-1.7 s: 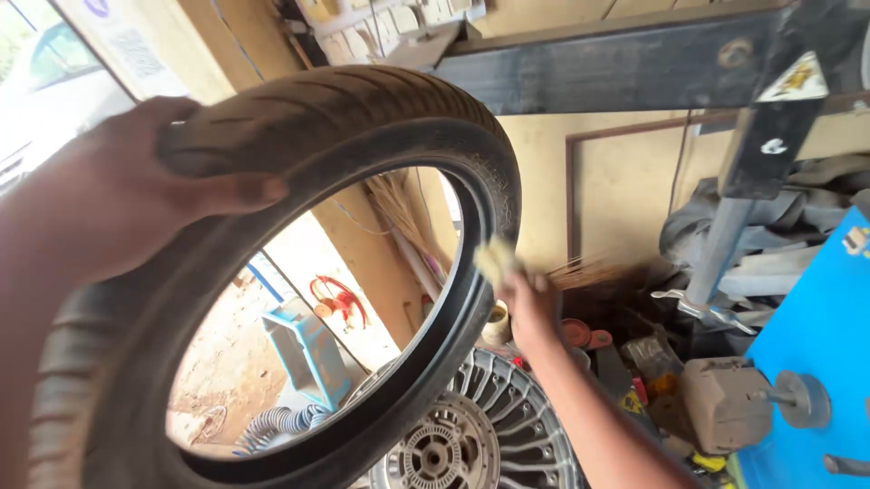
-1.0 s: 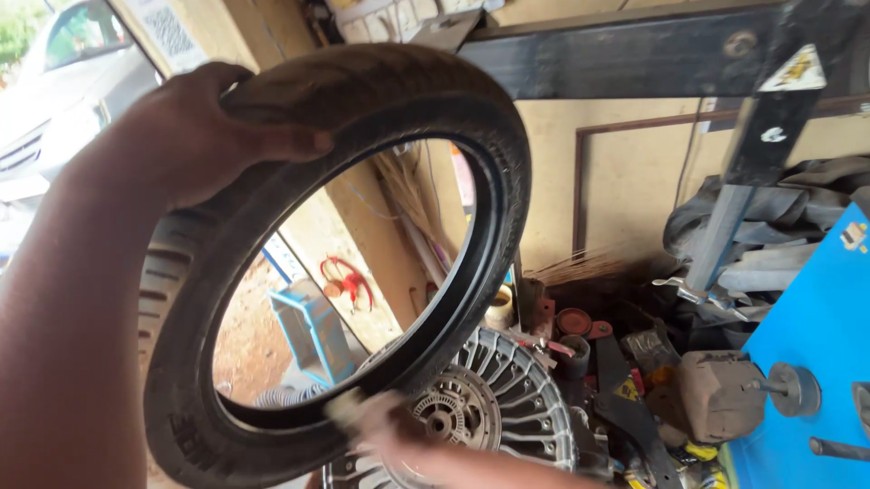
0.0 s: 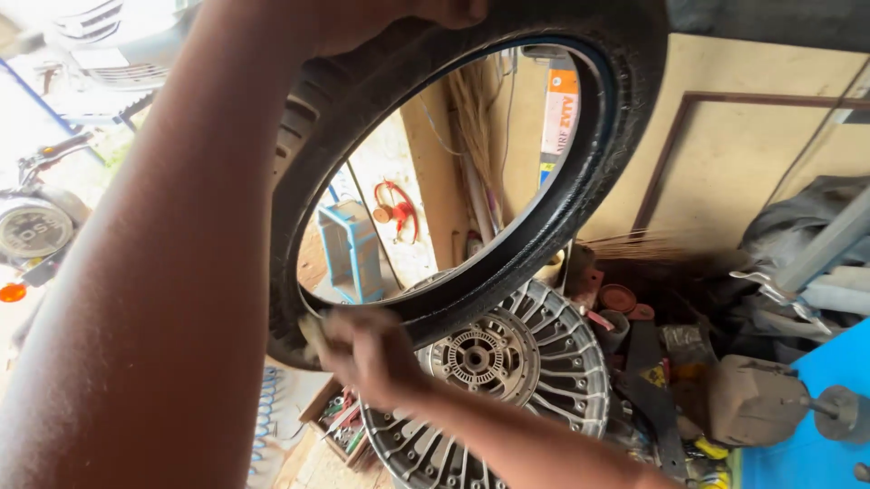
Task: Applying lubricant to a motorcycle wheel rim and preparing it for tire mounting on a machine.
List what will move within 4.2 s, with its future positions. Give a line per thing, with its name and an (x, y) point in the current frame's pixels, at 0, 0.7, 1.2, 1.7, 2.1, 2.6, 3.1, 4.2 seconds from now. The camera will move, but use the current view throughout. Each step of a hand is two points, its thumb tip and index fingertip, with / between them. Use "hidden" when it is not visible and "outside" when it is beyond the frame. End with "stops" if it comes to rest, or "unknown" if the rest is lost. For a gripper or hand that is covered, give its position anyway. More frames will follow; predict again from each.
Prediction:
black motorcycle tire: (455, 163) (423, 189) (367, 235) (322, 272) (328, 262) (336, 250) (335, 256) (367, 256)
small pale lubricant brush: (315, 337) (543, 315) (676, 303) (530, 390) (492, 345) (460, 98) (390, 424) (318, 457)
left hand: (459, 26)/(433, 2) (319, 123)/(312, 56) unknown

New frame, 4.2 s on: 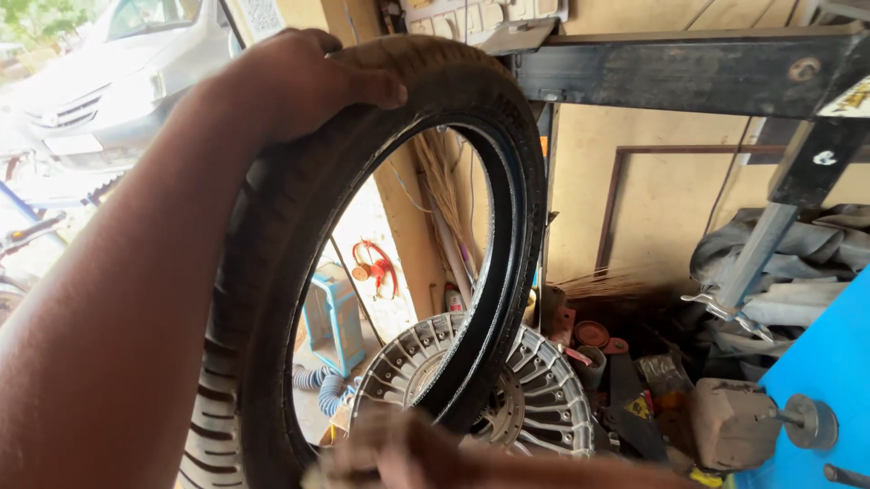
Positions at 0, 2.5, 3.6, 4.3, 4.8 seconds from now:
black motorcycle tire: (374, 272) (388, 323) (470, 451) (491, 459) (470, 454)
small pale lubricant brush: (321, 475) (512, 324) hidden hidden hidden
left hand: (392, 105)/(336, 72) (104, 319)/(128, 312) (317, 486)/outside outside outside
right hand: (438, 294)/(431, 306) (689, 373)/(639, 363) (737, 476)/(728, 484) outside unknown

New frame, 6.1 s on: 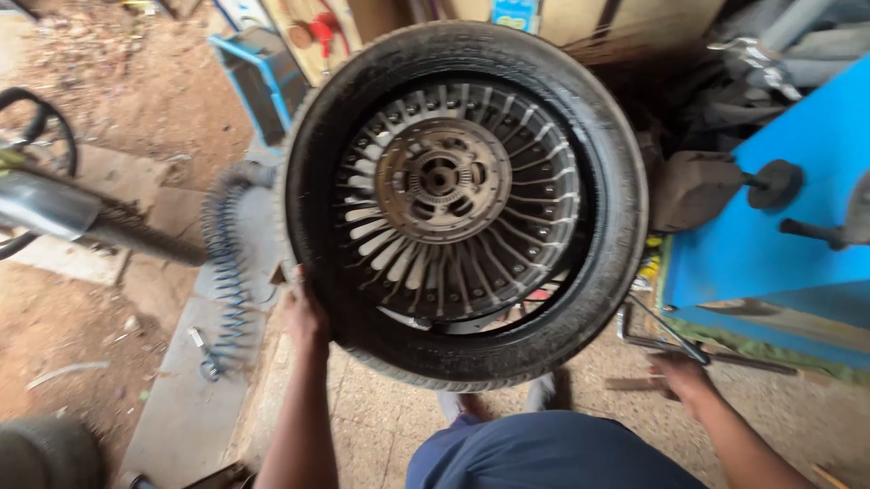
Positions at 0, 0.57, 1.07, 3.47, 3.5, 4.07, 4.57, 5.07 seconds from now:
black motorcycle tire: (462, 205) (444, 209) (440, 209) outside outside outside outside outside
spoked alloy wheel rim: (447, 194) (447, 194) (447, 194) (447, 194) (447, 194) (447, 194) (447, 194) (448, 220)
right hand: (650, 357)/(651, 361) (641, 363)/(641, 368) (637, 365)/(638, 371) (462, 363)/(454, 367) (472, 363)/(470, 368) (625, 335)/(635, 330) (639, 227)/(644, 214) (560, 202)/(575, 200)

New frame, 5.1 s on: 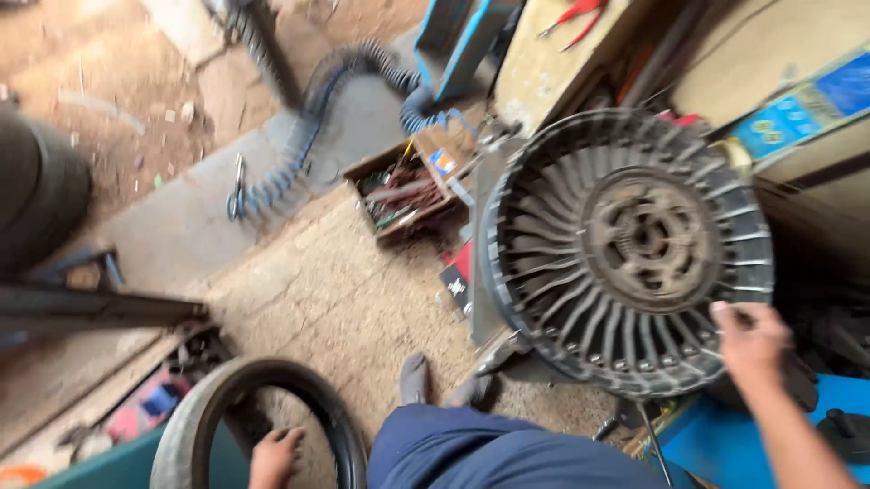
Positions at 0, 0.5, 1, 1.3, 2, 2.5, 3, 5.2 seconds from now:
spoked alloy wheel rim: (633, 251) (621, 234) (611, 239) (601, 239) (602, 239) (629, 246) (797, 269) hidden
round red jar lid: hidden (772, 227) (772, 227) (772, 227) (772, 227) (772, 227) hidden outside
left hand: (304, 427)/(295, 430) (380, 344)/(366, 334) (452, 286)/(441, 278) (453, 262)/(438, 257) (503, 225)/(488, 223) (506, 226)/(501, 229) (581, 315)/(581, 321) unknown
right hand: (715, 306)/(728, 315) (698, 309)/(706, 312) (716, 320)/(765, 324) (715, 328)/(728, 339) (701, 347)/(684, 346) (764, 356)/(737, 345) outside (813, 240)/outside

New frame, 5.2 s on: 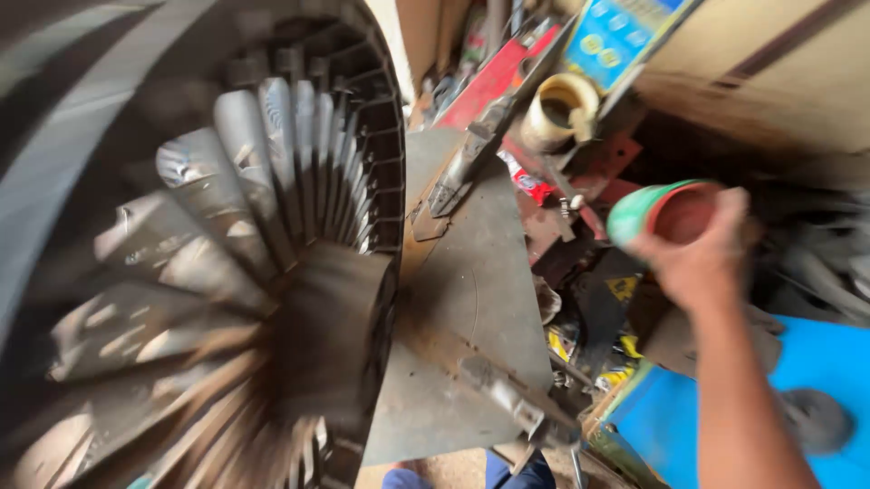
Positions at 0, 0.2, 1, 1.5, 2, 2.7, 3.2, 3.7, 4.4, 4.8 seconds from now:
green grease jar: (655, 221) (545, 305) (522, 355) stops
round red jar lid: (687, 217) (566, 304) (568, 325) (487, 253) (475, 313) stops
right hand: (629, 239)/(729, 185) (543, 334)/(603, 252) (575, 307)/(563, 271) (515, 205)/(524, 215) (501, 408)/(527, 324) (504, 374)/(514, 318) outside/(528, 405) unknown

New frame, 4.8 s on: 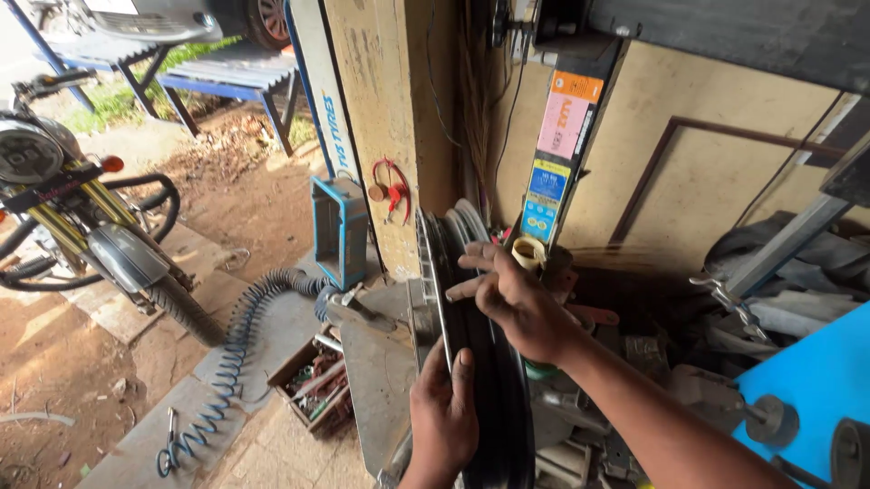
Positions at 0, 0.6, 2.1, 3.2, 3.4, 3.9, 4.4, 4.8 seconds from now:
spoked alloy wheel rim: (473, 346) (471, 350) (471, 368) (471, 374) (472, 373) (475, 374) (472, 373) (475, 380)
left hand: (466, 353)/(463, 331) (460, 364)/(455, 342) (465, 421)/(453, 437) (468, 412)/(456, 446) stops
right hand: (483, 286)/(467, 243) (441, 166)/(439, 202) (471, 213)/(464, 210) (473, 248)/(458, 244) (481, 289)/(463, 267) (467, 213)/(455, 193) (466, 213)/(454, 196) (463, 216)/(456, 211)

